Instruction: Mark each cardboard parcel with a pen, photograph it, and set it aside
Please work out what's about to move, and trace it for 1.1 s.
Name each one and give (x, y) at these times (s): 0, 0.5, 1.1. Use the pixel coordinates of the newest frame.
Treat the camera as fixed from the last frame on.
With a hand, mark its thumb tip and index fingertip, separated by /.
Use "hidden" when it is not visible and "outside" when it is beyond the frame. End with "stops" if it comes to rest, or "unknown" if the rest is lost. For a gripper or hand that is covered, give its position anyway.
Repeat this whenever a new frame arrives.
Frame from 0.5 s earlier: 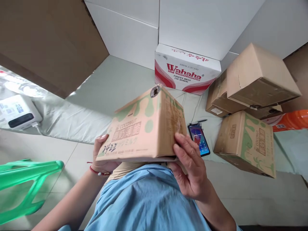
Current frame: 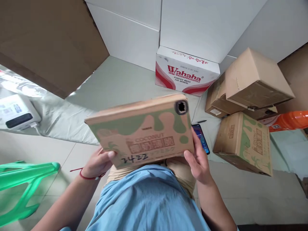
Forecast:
brown and green coconut cardboard box marked 2422: (142, 132) (160, 128) (167, 130)
right hand: (186, 152)/(191, 129) (185, 143)/(185, 134) (183, 142)/(185, 134)

